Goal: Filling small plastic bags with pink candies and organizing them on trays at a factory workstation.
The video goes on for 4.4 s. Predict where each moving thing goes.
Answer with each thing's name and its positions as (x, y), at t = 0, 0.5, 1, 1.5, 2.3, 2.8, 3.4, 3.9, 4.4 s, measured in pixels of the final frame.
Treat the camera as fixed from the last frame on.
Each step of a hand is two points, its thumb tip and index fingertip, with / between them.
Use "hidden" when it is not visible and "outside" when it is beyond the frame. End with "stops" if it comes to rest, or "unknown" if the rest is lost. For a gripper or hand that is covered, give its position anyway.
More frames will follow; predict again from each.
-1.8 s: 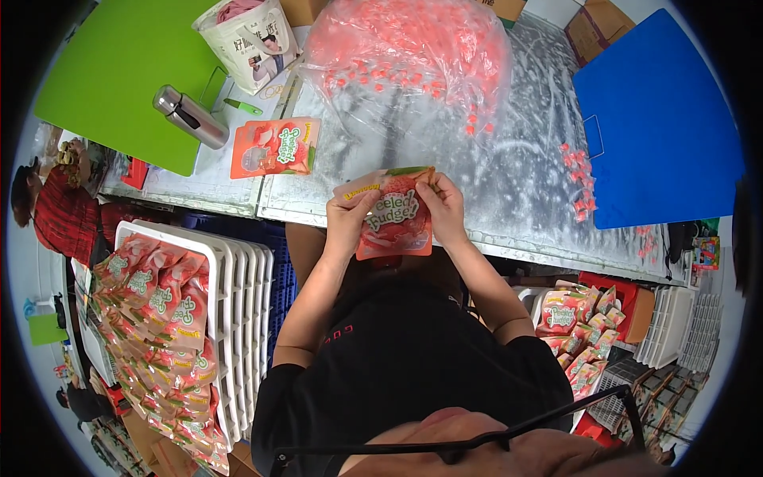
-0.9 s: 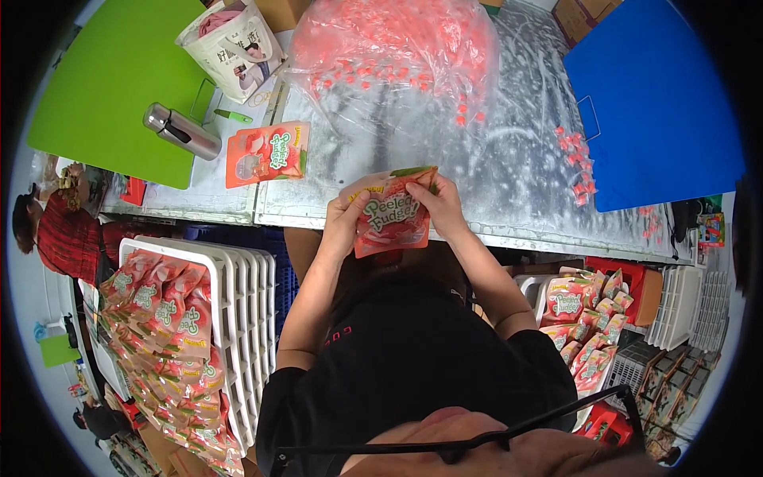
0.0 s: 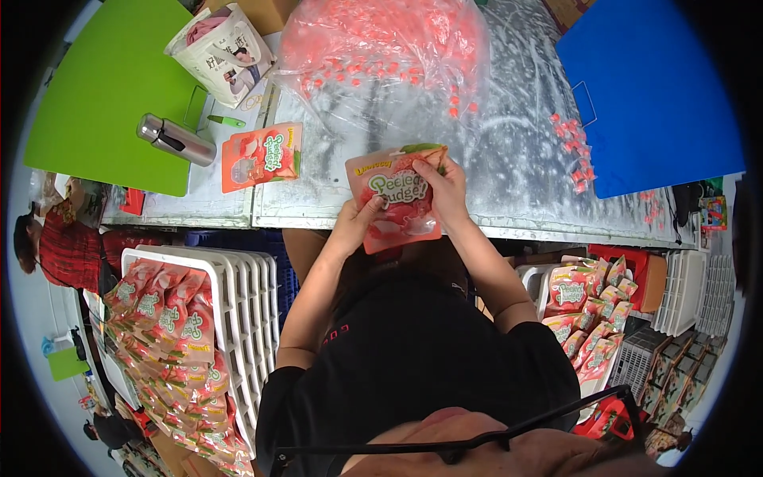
red printed candy pouch: (398, 198) (403, 206) (466, 221) (592, 376) hidden hidden hidden hidden hidden
red printed candy pouch: (262, 156) (262, 156) (262, 156) (262, 156) (262, 156) (273, 157) (297, 160) (319, 185) (342, 245)
left hand: (382, 201)/(390, 202) (384, 199)/(394, 194) (435, 229)/(441, 215) (402, 199)/(411, 189) (303, 169)/(288, 160) (276, 177)/(276, 179) (323, 171)/(322, 174) (345, 190)/(343, 191) (361, 267)/(374, 201)
right hand: (418, 162)/(413, 157) (422, 169)/(417, 162) (497, 195)/(488, 194) (587, 356)/(597, 360) (437, 135)/(437, 114) (383, 38)/(395, 23) (354, 158)/(345, 139) (351, 216)/(350, 207) (364, 247)/(382, 239)

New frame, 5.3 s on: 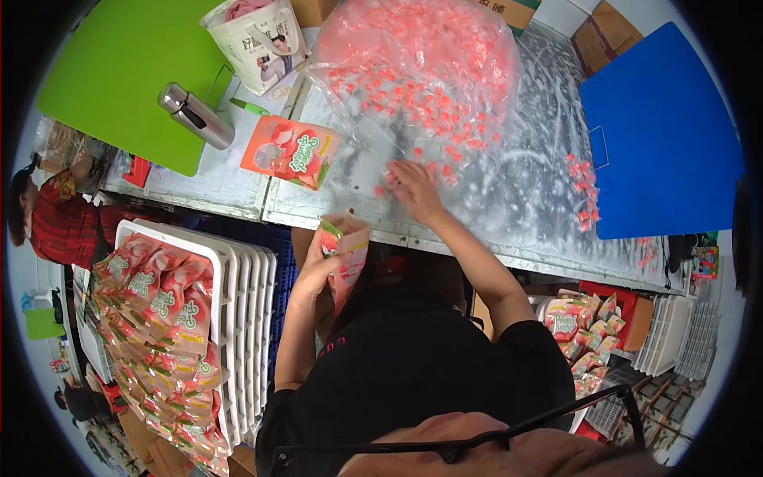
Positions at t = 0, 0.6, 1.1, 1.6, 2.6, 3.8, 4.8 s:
red printed candy pouch: (343, 256) (333, 258) (330, 257) (335, 251) (302, 223) (357, 202) (339, 216)
handful of wrapped pink candies: (403, 179) (406, 184) (405, 185) (401, 187) (375, 197) hidden hidden
handful of wrapped pink candies: hidden hidden hidden hidden hidden (434, 142) (419, 189)
left hand: (347, 258)/(340, 221) (337, 258)/(328, 219) (333, 257)/(326, 220) (343, 254)/(328, 213) (332, 229)/(325, 186) (373, 213)/(345, 168) (358, 224)/(327, 187)
right hand: (388, 192)/(389, 170) (430, 171)/(430, 150) (430, 164)/(434, 143) (396, 186)/(401, 158) (373, 198)/(370, 191) (423, 142)/(418, 137) (424, 203)/(427, 177)

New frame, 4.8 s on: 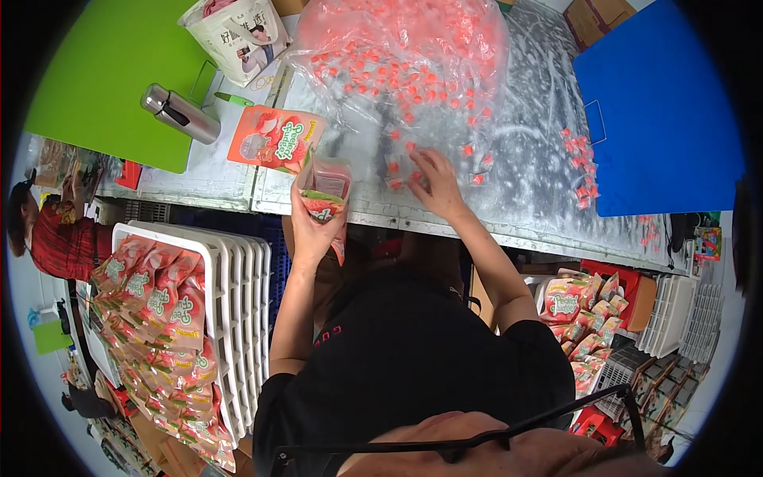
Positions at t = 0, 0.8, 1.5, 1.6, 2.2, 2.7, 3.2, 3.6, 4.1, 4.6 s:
red printed candy pouch: (324, 200) (334, 200) (355, 195) (358, 190) (335, 186) (323, 205) (320, 208) (329, 202) (364, 185) (372, 176)
handful of wrapped pink candies: (407, 168) (400, 184) (370, 158) (370, 162) hidden hidden hidden hidden hidden hidden
handful of wrapped pink candies: hidden hidden hidden hidden (407, 97) (409, 153) (409, 161) (402, 166) (451, 147) (443, 153)
left hand: (343, 208)/(309, 172) (348, 212)/(317, 167) (372, 212)/(354, 162) (373, 210)/(353, 158) (354, 203)/(316, 158) (341, 219)/(305, 178) (340, 220)/(302, 185) (348, 217)/(312, 175) (377, 205)/(352, 156) (389, 199)/(361, 146)
right hand: (413, 182)/(415, 155) (390, 195)/(389, 180) (360, 164)/(358, 146) (366, 159)/(361, 146) (382, 116)/(393, 93) (439, 135)/(433, 122) (406, 183)/(412, 140) (391, 179)/(385, 159) (442, 134)/(439, 134) (428, 155)/(428, 150)

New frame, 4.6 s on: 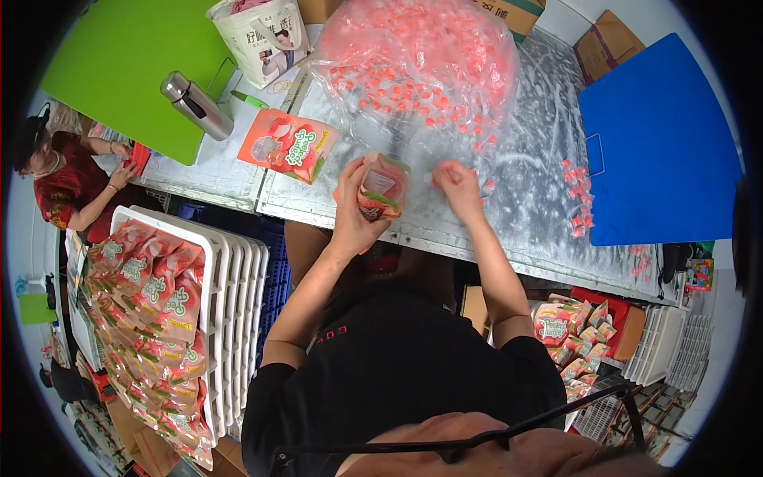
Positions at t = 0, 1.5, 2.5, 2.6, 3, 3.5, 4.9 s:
red printed candy pouch: (379, 191) (371, 224) (352, 220) (355, 219) (369, 231) (372, 237) (537, 317)
left hand: (392, 215)/(372, 161) (379, 236)/(381, 195) (325, 213)/(335, 203) (327, 212)/(338, 205) (335, 215)/(351, 213) (351, 220)/(359, 207) (390, 201)/(399, 191)
right hand: (432, 176)/(433, 171) (398, 213)/(381, 212) (376, 174)/(372, 173) (385, 171)/(381, 172) (401, 183)/(395, 180) (397, 197)/(394, 194) (571, 313)/(569, 305)

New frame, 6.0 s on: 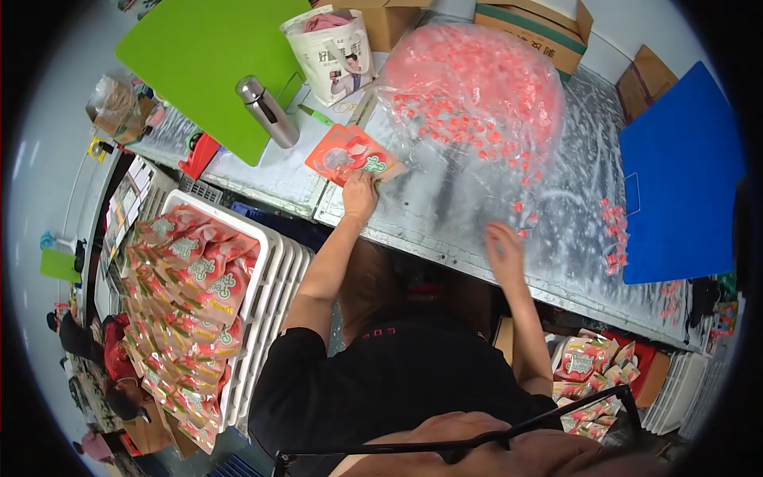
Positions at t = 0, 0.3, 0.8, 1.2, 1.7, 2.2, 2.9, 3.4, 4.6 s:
red printed candy pouch: (355, 160) (398, 187) (408, 208) (417, 216) (415, 209) (433, 215) (426, 241) (419, 240) (408, 254)
left hand: (375, 178)/(370, 179) (407, 205)/(405, 208) (413, 207)/(414, 216) (417, 226)/(418, 226) (422, 229)/(425, 228) (422, 229)/(424, 225) (432, 217)/(428, 213) (411, 255)/(435, 218) (397, 268)/(410, 232)
right hand: (490, 240)/(491, 227) (422, 228)/(415, 212) (426, 227)/(425, 215) (429, 231)/(426, 210) (436, 233)/(435, 225) (433, 241)/(435, 237) (415, 257)/(416, 250) (464, 178)/(466, 173) (457, 218)/(467, 195)

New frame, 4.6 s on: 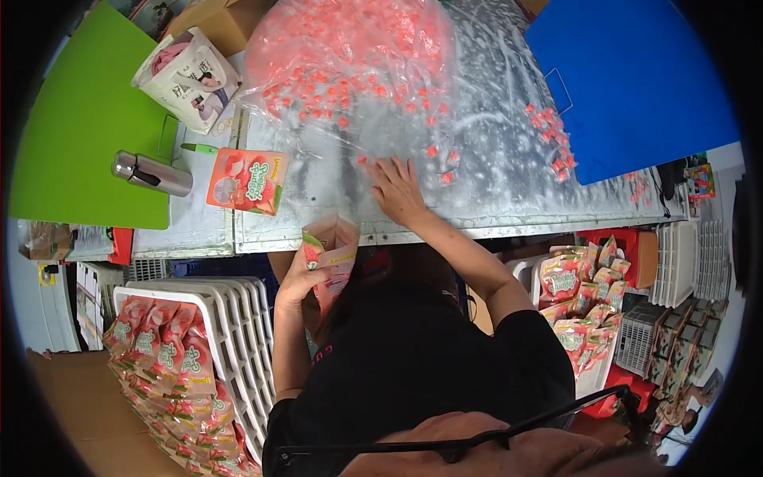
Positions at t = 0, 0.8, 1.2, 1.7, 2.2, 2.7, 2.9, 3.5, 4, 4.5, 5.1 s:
red printed candy pouch: (331, 256) (334, 257) (328, 252) (334, 226) (341, 202) (322, 199) (310, 215) (306, 232) (303, 236) stops
handful of wrapped pink candies: (389, 172) (416, 186) (402, 188) (408, 180) (365, 171) hidden hidden hidden hidden hidden hidden
handful of wrapped pink candies: hidden hidden hidden hidden hidden (337, 99) (343, 99) (383, 169) (376, 173) stops
left hand: (329, 273)/(327, 230) (335, 271)/(328, 230) (331, 265)/(322, 222) (344, 243)/(330, 196) (357, 221)/(334, 176) (332, 208)/(292, 177) (324, 219)/(281, 193) (321, 237)/(283, 211) (317, 241)/(281, 217) stops
right hand: (373, 189)/(373, 162) (416, 182)/(420, 154) (392, 207)/(391, 168) (391, 184)/(393, 177) (375, 150)/(363, 148) (339, 143)/(339, 116) (326, 123)/(323, 101) (408, 147)/(410, 127) (390, 166)/(381, 141) (400, 149)/(394, 134) (379, 162)/(357, 149)

